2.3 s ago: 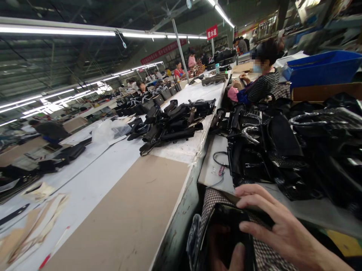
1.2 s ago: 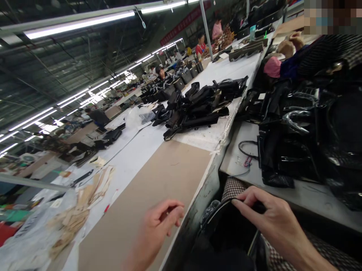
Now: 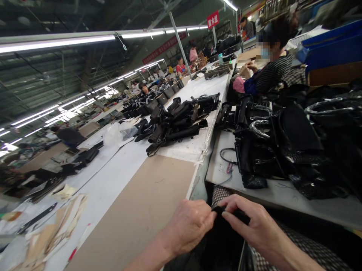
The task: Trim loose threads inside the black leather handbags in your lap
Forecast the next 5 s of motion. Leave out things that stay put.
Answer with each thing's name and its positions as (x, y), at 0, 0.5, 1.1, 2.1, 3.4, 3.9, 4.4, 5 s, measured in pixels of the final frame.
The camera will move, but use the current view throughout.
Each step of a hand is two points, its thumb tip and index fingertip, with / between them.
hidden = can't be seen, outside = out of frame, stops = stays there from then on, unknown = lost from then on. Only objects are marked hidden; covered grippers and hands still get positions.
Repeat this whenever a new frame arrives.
black leather handbag: (223, 245) (226, 248) (233, 242) (237, 230) (248, 245) (239, 238) (236, 239) (234, 237)
left hand: (213, 214)/(205, 225) (217, 217)/(211, 227) (211, 178)/(209, 192) (230, 186)/(227, 185) (236, 185)/(234, 192) (234, 188)/(233, 194) (236, 193)/(232, 193) (219, 205)/(220, 202)
right hand: (226, 213)/(230, 219) (229, 211)/(241, 218) (258, 210)/(239, 242) (250, 220)/(248, 196) (265, 225)/(251, 209) (259, 231)/(245, 207) (265, 245)/(248, 217) (238, 200)/(229, 192)

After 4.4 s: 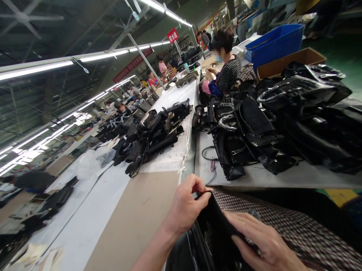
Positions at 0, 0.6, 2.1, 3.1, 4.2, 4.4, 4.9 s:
black leather handbag: (212, 241) (210, 239) (209, 249) (213, 249) (212, 236) (213, 236) (215, 240)
left hand: (207, 193)/(202, 194) (195, 211)/(196, 207) (193, 216)/(198, 211) (195, 216)/(197, 215) (198, 202)/(205, 201) (199, 202)/(204, 203) (203, 204)/(206, 204)
right hand: (241, 236)/(221, 214) (210, 199)/(203, 194) (204, 204)/(199, 208) (204, 203)/(211, 208) (214, 201)/(205, 197) (213, 201)/(207, 200) (211, 200)/(209, 203)

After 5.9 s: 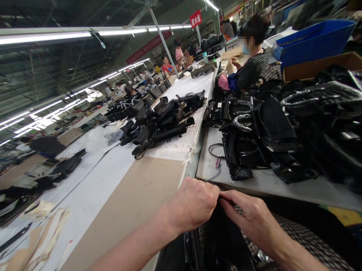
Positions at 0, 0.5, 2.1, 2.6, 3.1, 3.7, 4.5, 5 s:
black leather handbag: (218, 242) (216, 242) (245, 223) (227, 218) (222, 212) (240, 234) (230, 227) (214, 219)
left hand: (212, 197)/(212, 201) (213, 197)/(211, 199) (205, 222)/(210, 210) (203, 233)/(202, 217) (198, 232)/(198, 235) (194, 201)/(206, 193) (211, 220)/(217, 221) (193, 215)/(198, 218)

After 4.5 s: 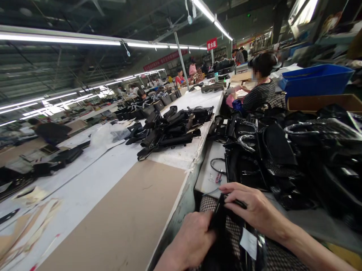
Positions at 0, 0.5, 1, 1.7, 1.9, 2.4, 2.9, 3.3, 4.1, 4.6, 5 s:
black leather handbag: (231, 241) (216, 230) (208, 224) (205, 220) (206, 221) (206, 228) (205, 235) (211, 234) (203, 229) (208, 235) (210, 235)
left hand: (212, 231)/(217, 233) (195, 223)/(200, 226) (190, 220)/(197, 220) (195, 211)/(200, 195) (195, 212)/(200, 196) (193, 222)/(188, 237) (198, 201)/(195, 205) (200, 205)/(198, 220) (193, 205)/(193, 217) (200, 204)/(197, 186) (199, 196)/(205, 189)
right hand: (229, 201)/(228, 207) (214, 193)/(214, 197) (203, 204)/(204, 192) (205, 188)/(205, 192) (207, 188)/(207, 193) (206, 190)/(209, 195) (203, 195)/(206, 200) (206, 200)/(209, 204) (198, 201)/(200, 204) (195, 197)/(205, 190) (223, 203)/(225, 198)

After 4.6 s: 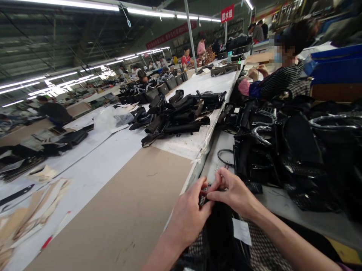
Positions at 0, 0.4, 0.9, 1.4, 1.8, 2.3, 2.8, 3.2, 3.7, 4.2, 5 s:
black leather handbag: (222, 237) (223, 236) (239, 241) (240, 250) (242, 260) (246, 263) outside (258, 270) (260, 266) (253, 261) (240, 256)
left hand: (211, 201)/(208, 181) (211, 192)/(217, 185) (230, 197)/(239, 186) (239, 203)/(243, 205) (242, 211)/(244, 222) (269, 244)/(254, 228) (264, 238)/(253, 232) (265, 232)/(255, 224) (269, 226)/(260, 226) (263, 217)/(254, 215) (248, 228)/(238, 218)
right hand: (207, 194)/(219, 187) (242, 205)/(242, 198) (259, 222)/(261, 230) (251, 236)/(256, 252) (268, 270)/outside (272, 270)/outside (275, 257)/outside outside (284, 250)/(276, 238) (267, 230)/(270, 243) (246, 222)/(256, 239)

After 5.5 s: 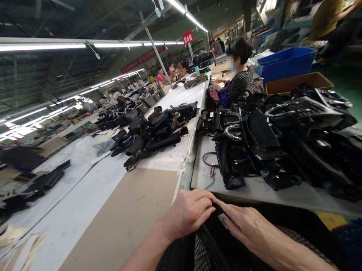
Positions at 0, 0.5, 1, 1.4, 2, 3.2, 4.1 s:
black leather handbag: (219, 245) (218, 244) (213, 244) (211, 241) (214, 240) (210, 239) (210, 242)
left hand: (213, 209)/(211, 214) (214, 207)/(213, 210) (210, 206)/(209, 208) (205, 215)/(200, 192) (201, 205)/(204, 206) (200, 200)/(204, 205) (188, 211)/(191, 207)
right hand: (226, 216)/(215, 211) (225, 212)/(218, 219) (212, 223)/(213, 216) (211, 206)/(212, 217) (212, 205)/(212, 215) (212, 203)/(213, 212) (203, 204)/(197, 205)

